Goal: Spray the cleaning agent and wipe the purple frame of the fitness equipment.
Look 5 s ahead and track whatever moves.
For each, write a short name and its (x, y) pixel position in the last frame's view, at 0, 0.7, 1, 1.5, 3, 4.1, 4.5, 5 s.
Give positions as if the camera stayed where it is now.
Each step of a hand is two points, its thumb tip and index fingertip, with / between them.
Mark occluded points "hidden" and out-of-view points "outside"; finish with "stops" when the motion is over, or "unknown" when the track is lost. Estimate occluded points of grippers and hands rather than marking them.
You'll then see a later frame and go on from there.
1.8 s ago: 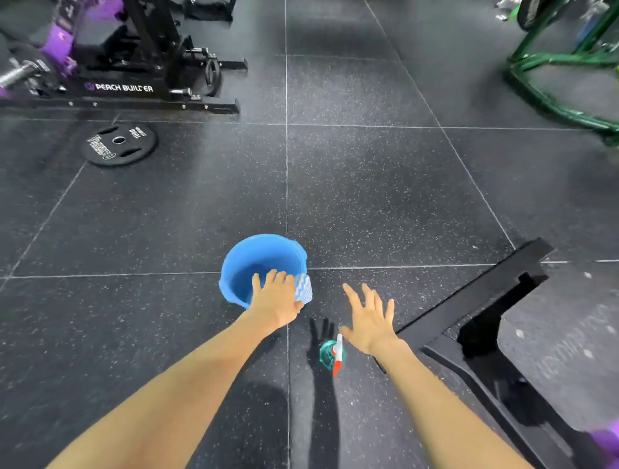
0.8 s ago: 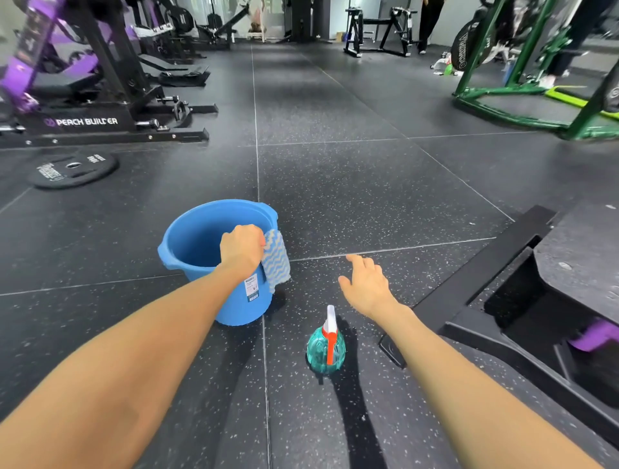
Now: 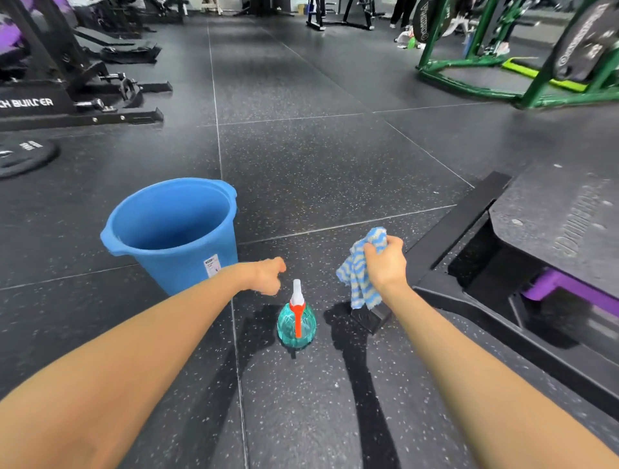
blue and white striped cloth: (362, 271) (411, 313) (467, 323) outside outside hidden hidden hidden
teal spray bottle with white and red trigger: (296, 321) (331, 311) (422, 317) outside outside outside outside hidden
left hand: (270, 288)/(284, 268) (350, 287)/(350, 278) (453, 286)/(451, 285) outside outside unknown
right hand: (372, 242)/(380, 238) (415, 286)/(416, 279) (454, 275)/(455, 279) outside outside unknown

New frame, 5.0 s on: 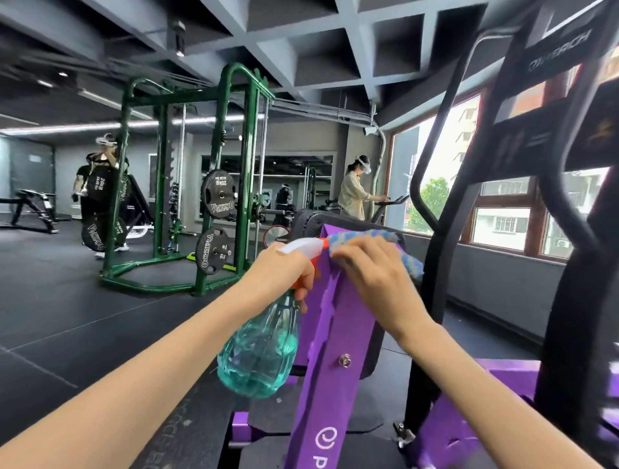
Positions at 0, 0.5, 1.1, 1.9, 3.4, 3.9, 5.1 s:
blue and white striped cloth: (377, 244) (365, 236) (383, 237) (358, 322) (362, 297) (383, 303) (351, 339)
teal spray bottle with white and red trigger: (265, 334) (289, 310) (276, 324) (261, 361) (284, 378) (302, 382) (281, 407)
left hand: (311, 276)/(318, 273) (321, 258)/(337, 246) (313, 273)/(327, 259) (291, 304)/(302, 302) (318, 317)/(322, 318) (332, 330)/(339, 314) (309, 350)/(311, 353)
right hand: (347, 256)/(341, 254) (350, 234)/(343, 223) (367, 236)/(361, 228) (331, 328)/(315, 322) (369, 328)/(357, 303) (388, 304)/(379, 282) (335, 348)/(320, 332)

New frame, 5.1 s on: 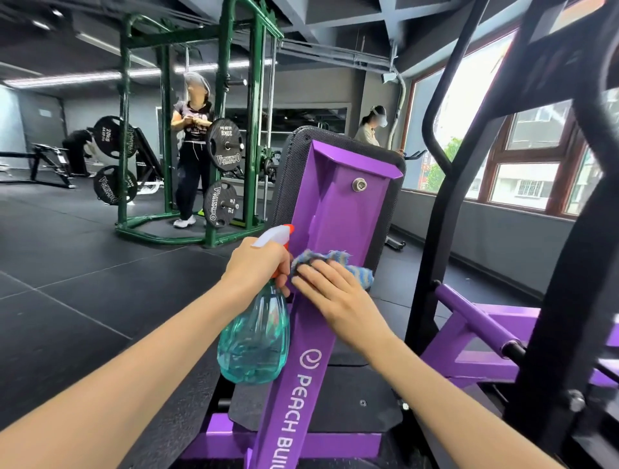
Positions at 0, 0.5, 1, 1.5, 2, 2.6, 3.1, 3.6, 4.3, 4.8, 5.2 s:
blue and white striped cloth: (338, 264) (318, 283) (316, 268) (306, 302) (294, 336) (326, 310) (382, 241) (358, 206) (335, 221) (344, 221) (364, 154)
teal spray bottle with white and red trigger: (257, 321) (229, 354) (226, 408) (212, 449) (204, 447) (244, 419) (263, 338) (283, 304) (269, 277) (284, 255) (312, 215)
left hand: (288, 268)/(293, 274) (263, 293)/(277, 287) (251, 365)/(265, 361) (249, 385)/(253, 396) (235, 381)/(241, 388) (264, 366)/(274, 360) (293, 287)/(299, 281) (289, 269)/(296, 256) (297, 227)/(313, 202) (325, 182)/(327, 179) (343, 153)/(353, 141)
right hand: (320, 272)/(306, 257) (292, 304)/(293, 305) (313, 300)/(293, 281) (293, 328)/(287, 310) (285, 374)/(270, 367) (335, 335)/(319, 312) (390, 258)/(395, 226) (351, 239)/(332, 213) (322, 240)/(307, 241) (302, 223)/(295, 234) (379, 164)/(358, 147)

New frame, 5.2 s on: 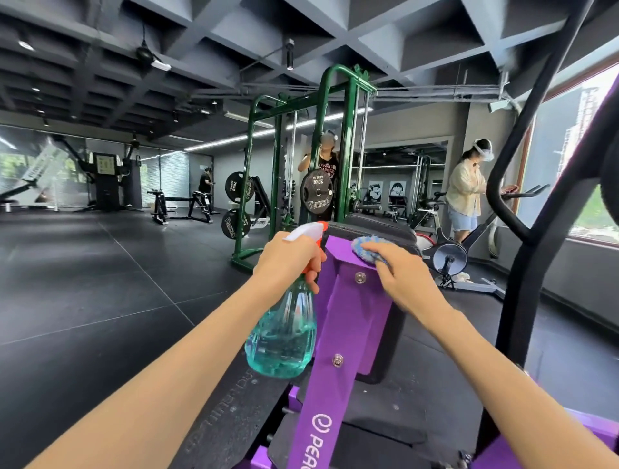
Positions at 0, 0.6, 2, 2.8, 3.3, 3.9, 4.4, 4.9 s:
blue and white striped cloth: (368, 249) (362, 250) (387, 299) (363, 299) (352, 392) (315, 379) (306, 392) (305, 438)
teal spray bottle with white and red trigger: (285, 317) (286, 341) (297, 384) (279, 421) outside outside outside outside
left hand: (313, 272)/(330, 257) (316, 296)/(331, 274) (326, 341)/(336, 332) (305, 385)/(318, 377) outside outside outside outside
right hand: (381, 258)/(364, 242) (361, 262)/(351, 250) (396, 305)/(394, 285) (355, 325)/(345, 305) (358, 428)/(344, 394) (322, 406)/(295, 389) (310, 434)/(292, 413) (316, 453)/(291, 432)

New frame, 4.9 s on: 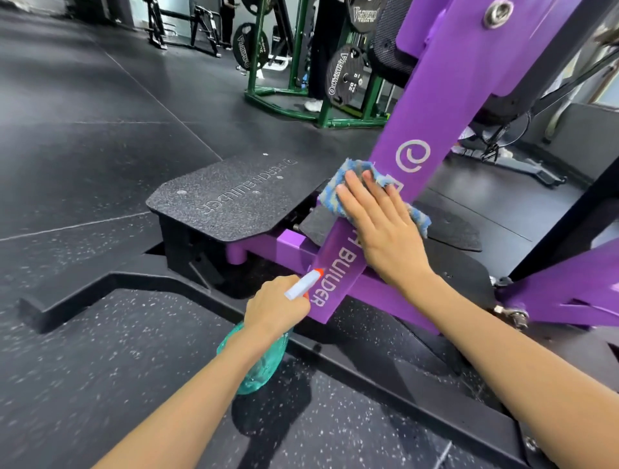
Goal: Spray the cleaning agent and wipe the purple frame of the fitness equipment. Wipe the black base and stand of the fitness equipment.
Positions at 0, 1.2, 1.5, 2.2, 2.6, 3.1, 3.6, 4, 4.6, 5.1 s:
blue and white striped cloth: (368, 191) (313, 284) (302, 282) (280, 251) (291, 252) (282, 247) (248, 252) (263, 254) (308, 275) (266, 280)
teal spray bottle with white and red trigger: (263, 340) (209, 328) (242, 316) (204, 316) (203, 318) (205, 317) (186, 312) (187, 312) (182, 328) (185, 334)
left hand: (301, 298)/(306, 297) (233, 287)/(240, 284) (264, 278)/(261, 276) (213, 293)/(220, 281) (208, 295)/(211, 281) (206, 299)/(208, 283) (188, 295)/(187, 279) (190, 295)/(188, 280) (185, 310)/(185, 300) (190, 312)/(196, 301)
right hand: (377, 213)/(352, 176) (298, 292)/(300, 285) (290, 292)/(286, 279) (267, 259)/(262, 241) (277, 253)/(283, 238) (283, 263)/(280, 240) (245, 260)/(228, 246) (260, 271)/(251, 253) (289, 301)/(294, 284) (273, 292)/(271, 275)

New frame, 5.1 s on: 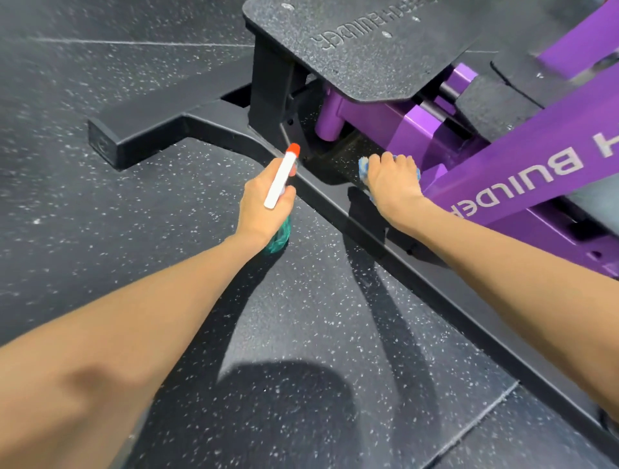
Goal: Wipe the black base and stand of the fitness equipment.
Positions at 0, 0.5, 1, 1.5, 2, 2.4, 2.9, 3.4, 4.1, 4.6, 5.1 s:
blue and white striped cloth: (372, 169) (353, 203) (329, 182) (281, 138) (262, 109) (240, 121) (215, 113) (180, 140) (207, 99) (231, 124) (236, 110)
teal spray bottle with white and red trigger: (277, 210) (263, 220) (206, 175) (182, 167) (148, 167) (132, 167) (132, 167) (116, 165) (123, 161) stops
left hand: (285, 186)/(294, 175) (298, 198)/(301, 198) (210, 150)/(217, 138) (179, 146)/(181, 128) (137, 147)/(127, 128) (127, 147)/(120, 127) (128, 147)/(122, 125) (117, 146)/(113, 122) stops
right hand: (379, 186)/(380, 164) (356, 183)/(359, 187) (320, 183)/(334, 157) (286, 115)/(277, 115) (263, 139)/(249, 121) (228, 133)/(218, 125) (218, 154)/(208, 141) (190, 128)/(185, 117) (203, 109)/(186, 103) (224, 152)/(203, 131) (239, 125)/(231, 109)

